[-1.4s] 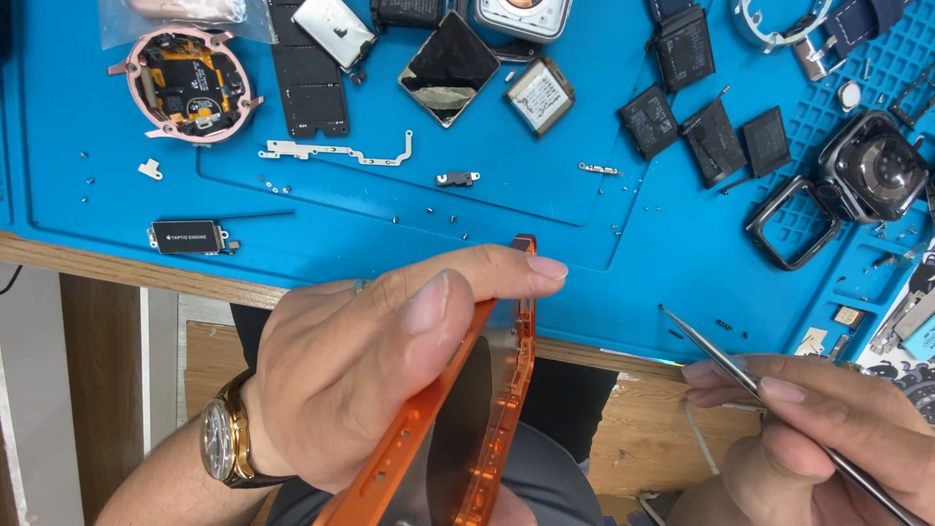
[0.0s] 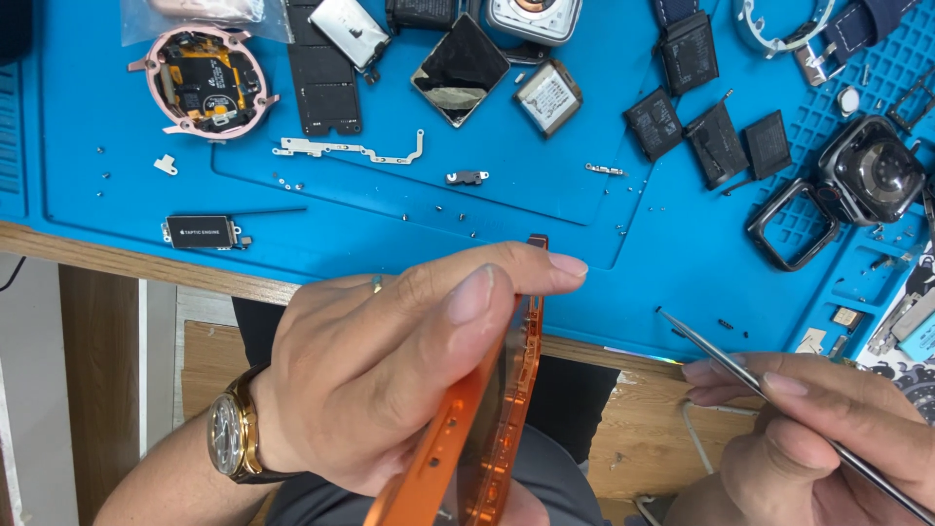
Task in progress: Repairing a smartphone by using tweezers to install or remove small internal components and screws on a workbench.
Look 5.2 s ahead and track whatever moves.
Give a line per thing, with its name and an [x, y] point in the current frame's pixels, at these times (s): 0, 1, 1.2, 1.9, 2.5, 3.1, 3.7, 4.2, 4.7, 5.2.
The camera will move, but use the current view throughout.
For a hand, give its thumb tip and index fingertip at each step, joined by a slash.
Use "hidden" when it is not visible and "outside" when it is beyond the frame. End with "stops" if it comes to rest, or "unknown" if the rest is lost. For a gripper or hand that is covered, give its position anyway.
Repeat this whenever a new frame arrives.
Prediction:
orange phone housing: [479, 416] [527, 413] [528, 412] [519, 411] [486, 407] [484, 406] stops
metal tweezers: [789, 413] hidden hidden [702, 414] [701, 417] [721, 413] [735, 421] [722, 420] stops
left hand: outside/[484, 282] [479, 513]/[569, 293] [483, 514]/[566, 293] [479, 506]/[568, 295] [461, 506]/[530, 321] [453, 503]/[533, 327] [458, 498]/[536, 330] [448, 499]/[536, 329] [449, 496]/[537, 329] [432, 498]/[540, 328]
right hand: [767, 429]/[770, 369] [646, 459]/[622, 386] [647, 461]/[622, 391] [694, 394]/[625, 375] [757, 440]/[683, 362] [747, 445]/[674, 363] [758, 458]/[687, 372] [754, 445]/[682, 369] [755, 463]/[689, 376] [758, 453]/[686, 376]

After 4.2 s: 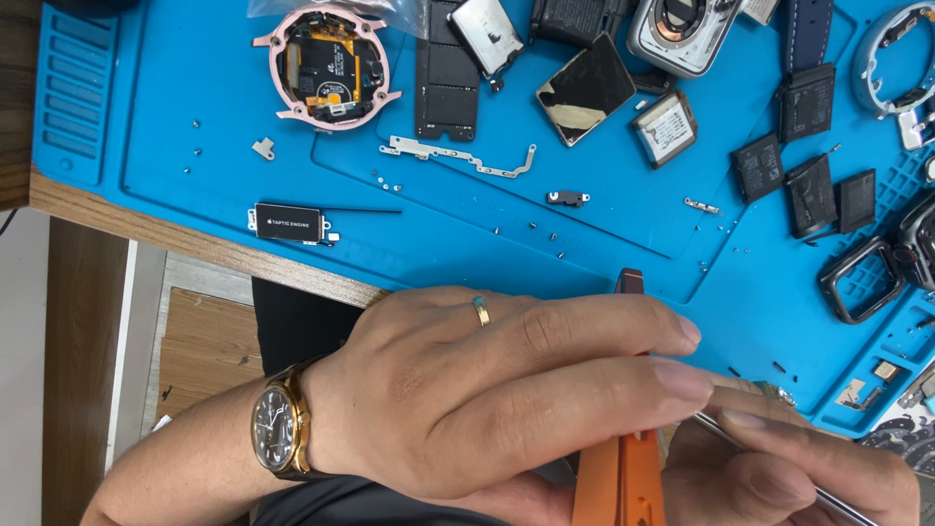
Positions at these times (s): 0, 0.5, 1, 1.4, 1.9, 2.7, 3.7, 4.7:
metal tweezers: [767, 459] [769, 460] [769, 461] [770, 460] [770, 462] [771, 465] [772, 467] [920, 496]
right hand: [808, 490]/[722, 401] [790, 503]/[721, 407] [806, 496]/[722, 408] [791, 508]/[723, 406] [784, 506]/[721, 409] [790, 512]/[723, 411] outside/[717, 406] [930, 509]/[862, 458]

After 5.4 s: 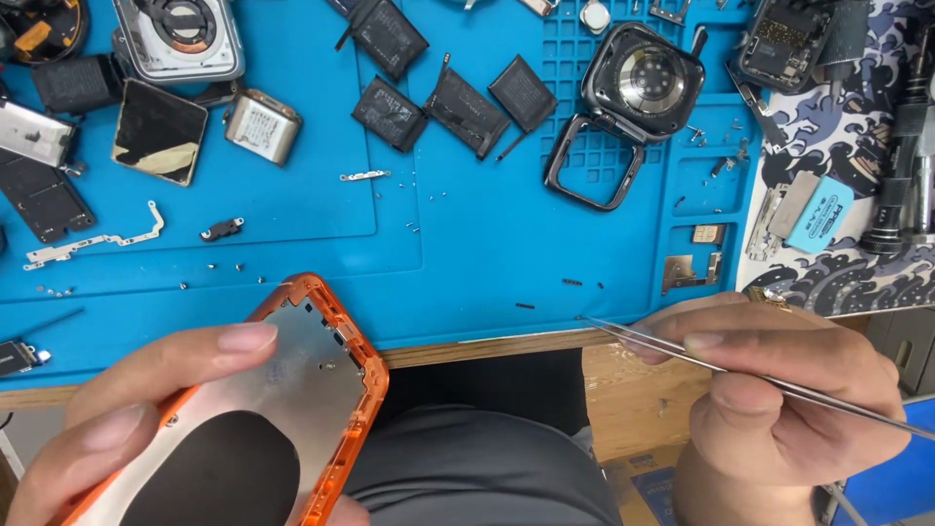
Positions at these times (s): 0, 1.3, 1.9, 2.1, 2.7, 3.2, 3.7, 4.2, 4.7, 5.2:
orange phone housing: [248, 438] [206, 472] [201, 463] [190, 461] [198, 464] [202, 463] [211, 460] [207, 461] [211, 458] [182, 465]
metal tweezers: [760, 380] [674, 357] [552, 392] [556, 389] [539, 401] [582, 393] [620, 385] [603, 389] [604, 394] [532, 413]
left hand: outside/[158, 385] [369, 519]/[135, 400] outside/[172, 381] outside/[165, 394] outside/[173, 402] outside/[187, 400] outside/[194, 398] outside/[191, 396] outside/[193, 391] outside/[178, 389]
right hand: [729, 382]/[711, 338] [731, 376]/[688, 336] [562, 418]/[535, 349] [579, 442]/[527, 366] [513, 416]/[530, 353] [573, 430]/[558, 362] [618, 383]/[567, 347] [603, 410]/[554, 350] [585, 354]/[544, 332] [531, 393]/[501, 334]

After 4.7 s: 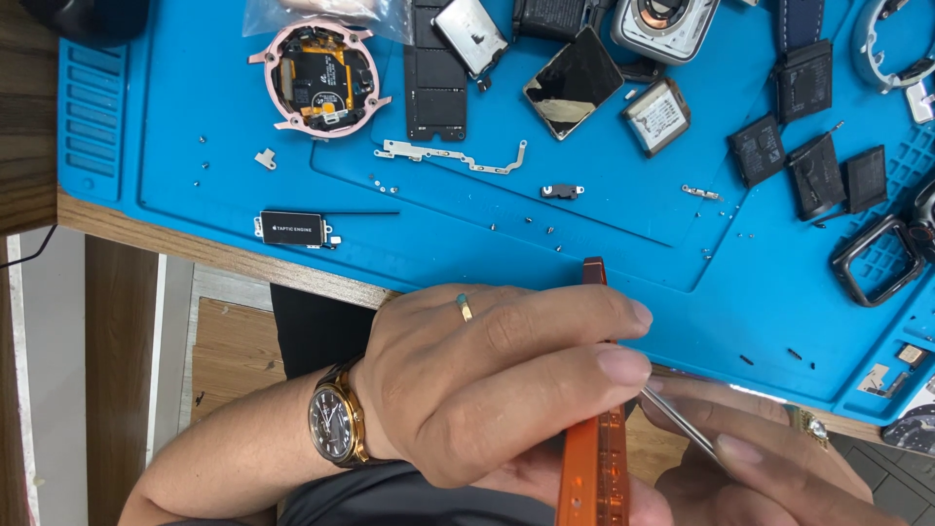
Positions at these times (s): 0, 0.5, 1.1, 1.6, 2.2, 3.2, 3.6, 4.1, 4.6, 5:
orange phone housing: [593, 428] [593, 429] [595, 428] [598, 429] [586, 418] [561, 415] [598, 427] [621, 453] [612, 431] [610, 432]
metal tweezers: [719, 459] [684, 458] [679, 459] [842, 488] outside outside outside [733, 475] [703, 454] [699, 454]
left hand: [657, 525]/[620, 361] [637, 521]/[619, 356] [627, 520]/[622, 363] [673, 525]/[623, 364] outside/[588, 372] [555, 522]/[568, 327] outside/[604, 346] [664, 499]/[630, 370] [648, 470]/[632, 368] [663, 495]/[632, 369]
right hand: [714, 416]/[659, 378] [692, 440]/[660, 371] [676, 444]/[645, 376] [864, 508]/[768, 446] outside outside outside [738, 520]/[713, 443] [710, 443]/[663, 381] [704, 432]/[654, 380]

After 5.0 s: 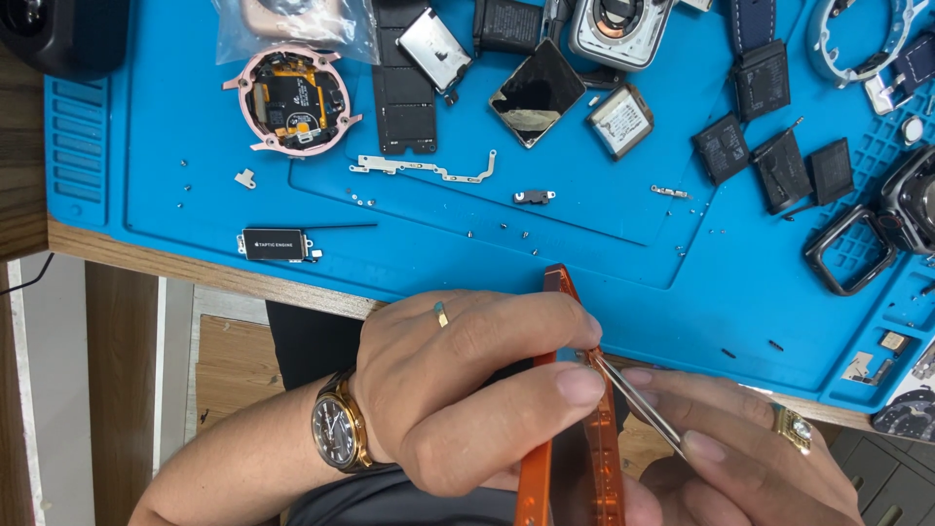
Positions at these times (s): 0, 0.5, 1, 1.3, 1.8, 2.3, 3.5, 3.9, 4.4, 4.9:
left hand: [624, 490]/[586, 368] [633, 495]/[585, 364] [638, 505]/[590, 364] [631, 506]/[587, 367] [613, 510]/[581, 358] [622, 491]/[586, 364] [649, 520]/[588, 364] [636, 516]/[587, 362] [623, 500]/[586, 368] [628, 505]/[584, 371]
right hand: [687, 428]/[638, 379] [684, 423]/[631, 370] [671, 399]/[623, 346] [668, 408]/[624, 348] [653, 373]/[615, 309] [656, 391]/[629, 318] [647, 436]/[642, 341] [611, 425]/[614, 312] [592, 433]/[601, 307] [591, 460]/[607, 328]

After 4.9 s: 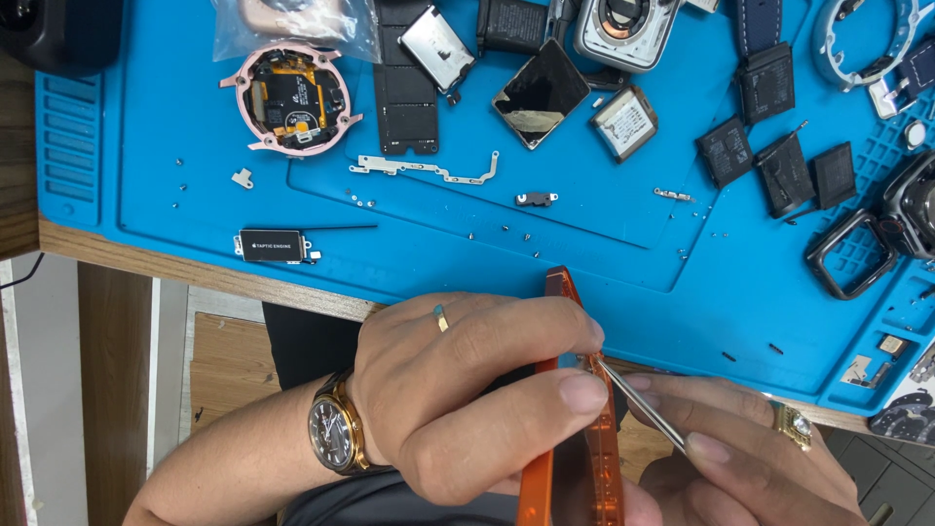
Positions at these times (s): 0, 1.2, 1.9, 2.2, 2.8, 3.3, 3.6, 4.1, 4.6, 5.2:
orange phone housing: [571, 434] [547, 428] [550, 423] [555, 417] [556, 416] [558, 414] [558, 416] [569, 417] [597, 446] [604, 443]
metal tweezers: [687, 451] [756, 443] [758, 443] [769, 464] [739, 471] [722, 466] [692, 462] [766, 509] outside [923, 482]
left hand: [629, 508]/[586, 374] [591, 516]/[557, 453] [575, 505]/[571, 451] [579, 517]/[577, 442] [580, 487]/[589, 439] [568, 486]/[592, 433] [580, 485]/[596, 435] [609, 508]/[588, 439] [634, 522]/[628, 420] outside/[639, 423]
right hand: [590, 462]/[608, 330] [731, 404]/[738, 393] [745, 400]/[750, 387] [727, 436]/[659, 388] outside/[700, 427] [710, 421]/[650, 381] [670, 474]/[661, 378] [733, 518]/[687, 448] outside [922, 465]/[866, 435]

